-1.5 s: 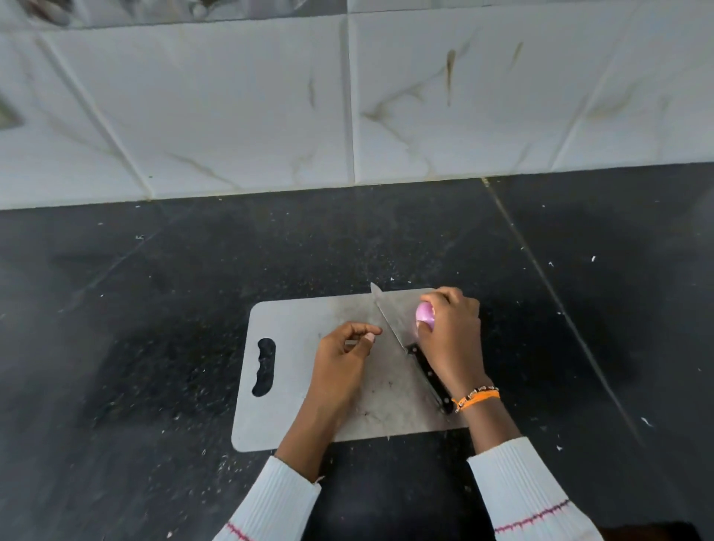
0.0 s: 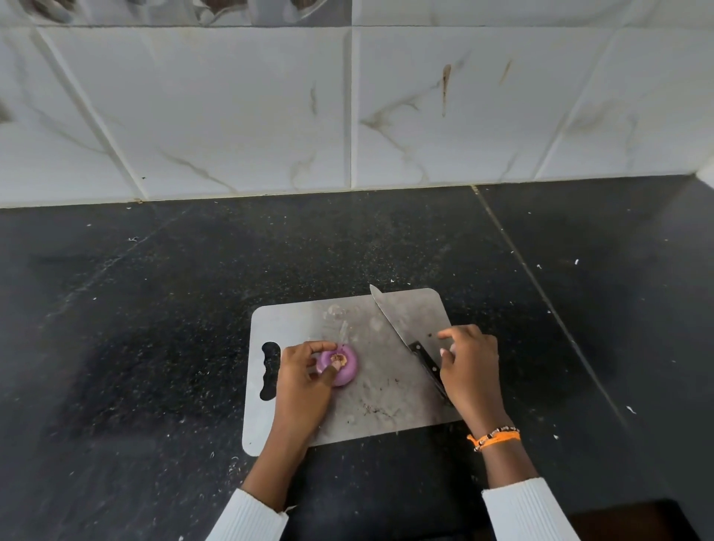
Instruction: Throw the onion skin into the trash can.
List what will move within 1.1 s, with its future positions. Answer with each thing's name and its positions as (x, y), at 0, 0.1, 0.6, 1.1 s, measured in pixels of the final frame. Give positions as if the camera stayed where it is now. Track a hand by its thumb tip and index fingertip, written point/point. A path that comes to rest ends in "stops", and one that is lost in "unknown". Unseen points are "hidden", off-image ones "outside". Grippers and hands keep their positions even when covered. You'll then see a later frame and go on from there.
small peeled red onion: (452, 349) (457, 349) (387, 353) (368, 357)
left hand: (337, 360)/(340, 345) (340, 368)/(339, 346) (349, 374)/(340, 345) (350, 374)/(338, 346)
right hand: (447, 349)/(438, 332) (458, 353)/(445, 332) (381, 354)/(383, 341) (399, 350)/(398, 323)

